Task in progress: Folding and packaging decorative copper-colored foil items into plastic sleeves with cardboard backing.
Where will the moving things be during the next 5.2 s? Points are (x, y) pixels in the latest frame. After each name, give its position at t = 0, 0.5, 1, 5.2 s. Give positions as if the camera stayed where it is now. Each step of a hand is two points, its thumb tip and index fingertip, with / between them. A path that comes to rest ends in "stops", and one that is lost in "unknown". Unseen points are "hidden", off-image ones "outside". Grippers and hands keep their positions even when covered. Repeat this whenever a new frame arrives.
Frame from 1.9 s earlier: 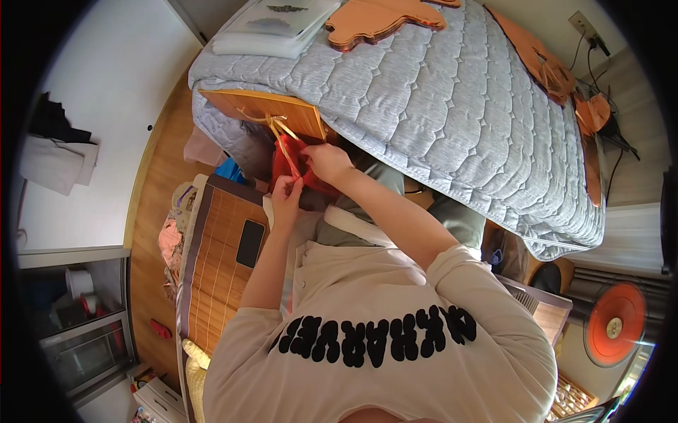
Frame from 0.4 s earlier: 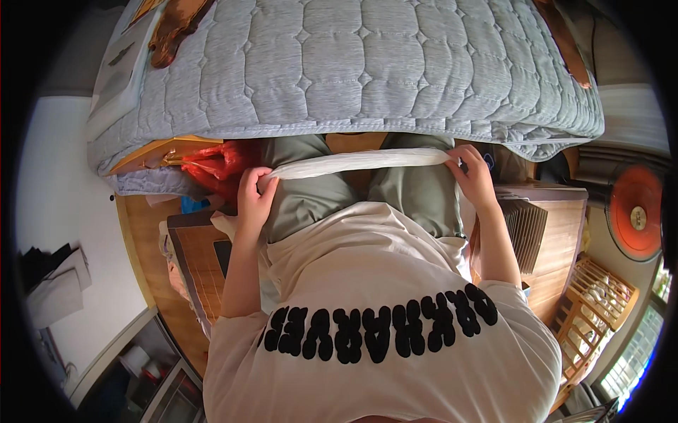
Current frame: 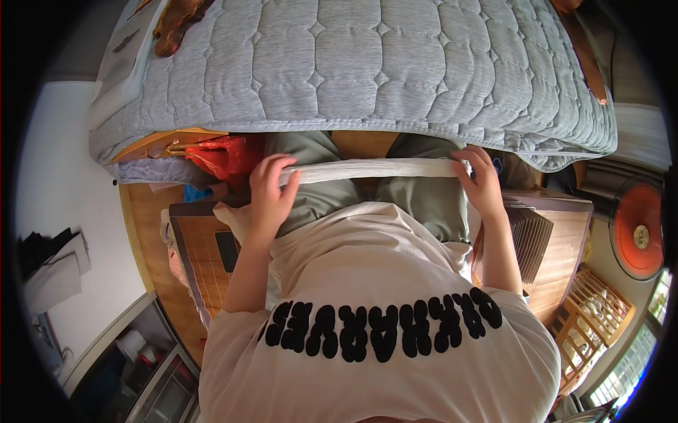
white thread strand: hidden hidden (376, 156) (287, 91)
left hand: (296, 172)/(292, 161) (365, 158)/(356, 160) (365, 168)/(360, 157) (145, 166)/(142, 189)
right hand: (456, 166)/(455, 155) (385, 166)/(390, 161) (392, 156)/(393, 153) unknown

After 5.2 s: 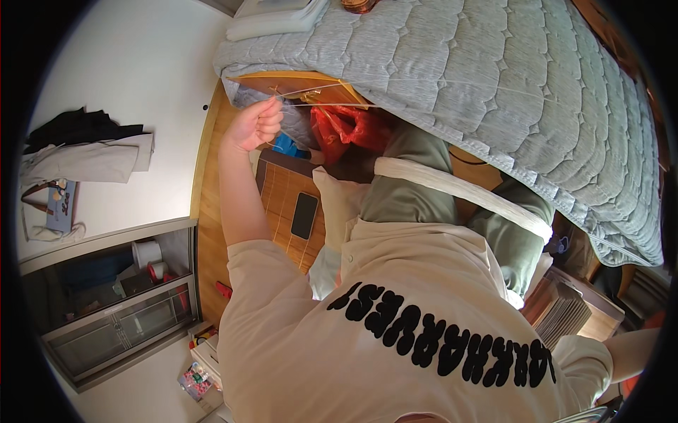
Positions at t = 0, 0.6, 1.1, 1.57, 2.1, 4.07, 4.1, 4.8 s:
white thread strand: (434, 97) (436, 96) (506, 218) (476, 203) (475, 201) (476, 208) (477, 207) (472, 180)
left hand: (273, 97)/(260, 116) (272, 96)/(259, 114) (305, 176)/(299, 182) (489, 214)/(497, 185) (476, 172)/(482, 188) (450, 189)/(469, 212) (462, 191)/(471, 204) (462, 168)/(468, 189)

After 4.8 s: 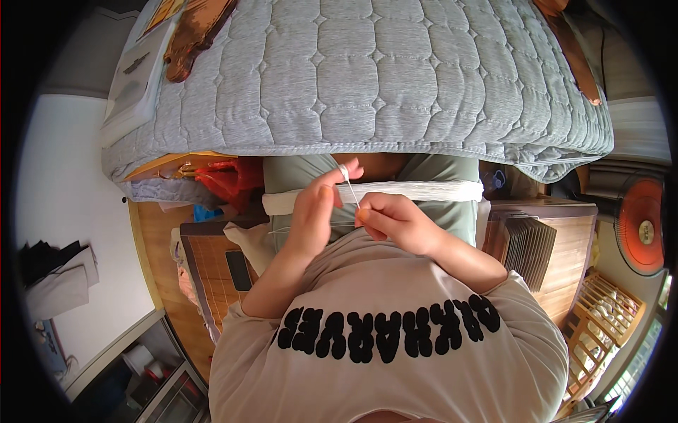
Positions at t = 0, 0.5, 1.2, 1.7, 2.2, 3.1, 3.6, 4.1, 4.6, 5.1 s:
white thread strand: (349, 182) (347, 218) (352, 187) (359, 190) (369, 199) (378, 206) (375, 201) (460, 120) hidden hidden
left hand: (328, 179)/(350, 191) (331, 217)/(355, 221) (345, 201)/(350, 207) (362, 201)/(370, 196) (370, 213)/(380, 202) (374, 214)/(387, 207) (369, 203)/(346, 191) (333, 197)/(322, 178) (357, 224)/(356, 218) (353, 179)/(356, 171)
right hand: (363, 209)/(363, 223) (366, 204)/(363, 220) (364, 210)/(365, 221) (380, 179)/(369, 177) (371, 186)/(368, 189) (369, 190)/(376, 197) (382, 196)/(370, 193) (481, 117)/(479, 112) (538, 21)/(538, 21) (461, 168)/(452, 159)

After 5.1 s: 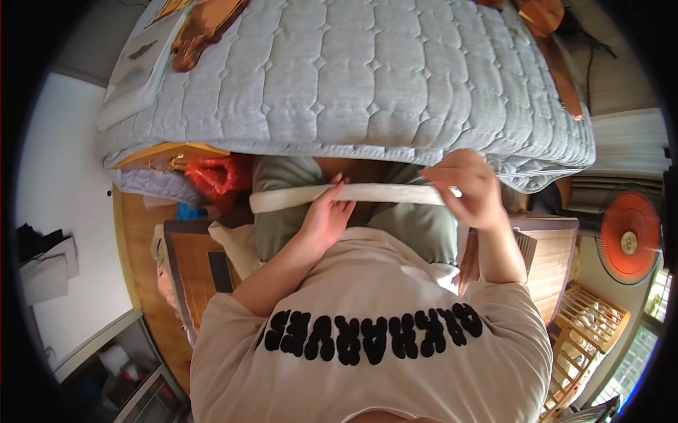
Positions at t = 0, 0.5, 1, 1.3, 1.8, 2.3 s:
right hand: (442, 176)/(434, 166) (371, 194)/(367, 189) (366, 195)/(362, 190) stops

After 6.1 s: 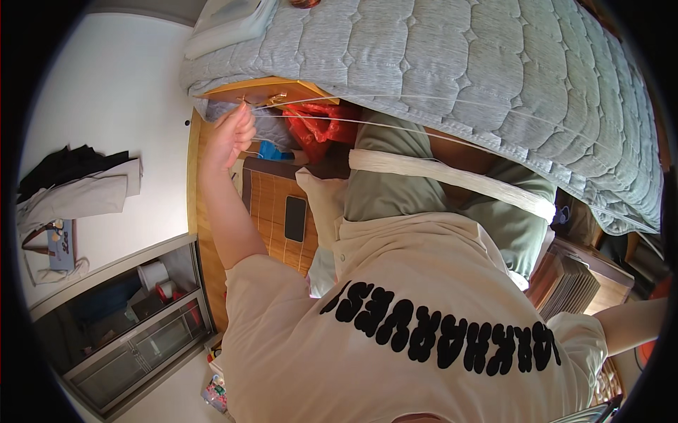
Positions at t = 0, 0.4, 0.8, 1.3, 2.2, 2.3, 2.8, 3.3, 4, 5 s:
white thread strand: (434, 116) (550, 274) (456, 308) (453, 279) (456, 260) (466, 229) (498, 225) (477, 248) (481, 309) (459, 157)
left hand: (242, 103)/(234, 125) (273, 99)/(261, 120) (439, 114)/(396, 106) (446, 181)/(402, 148) (492, 199)/(449, 172) (504, 165)/(462, 153) (485, 63)/(447, 71) (460, 141)/(489, 91) (294, 141)/(292, 97) (457, 160)/(463, 141)

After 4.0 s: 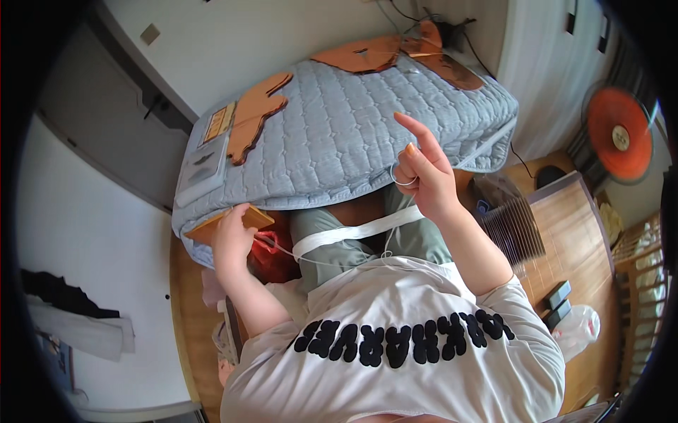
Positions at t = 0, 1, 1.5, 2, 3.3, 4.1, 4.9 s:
white thread strand: (388, 243) (326, 192) (330, 190) (343, 194) (345, 202) (350, 209) (345, 195)
left hand: (252, 227)/(246, 204) (327, 196)/(326, 187) (323, 187)/(324, 182) (336, 199)/(341, 197) (324, 188)/(333, 196) (331, 198)/(342, 198) (329, 191)/(347, 204)
right hand: (408, 147)/(393, 118) (325, 180)/(319, 170) (334, 184)/(325, 172) (342, 184)/(336, 156) (350, 201)/(344, 202) (355, 217)/(359, 219) (354, 199)/(356, 210)

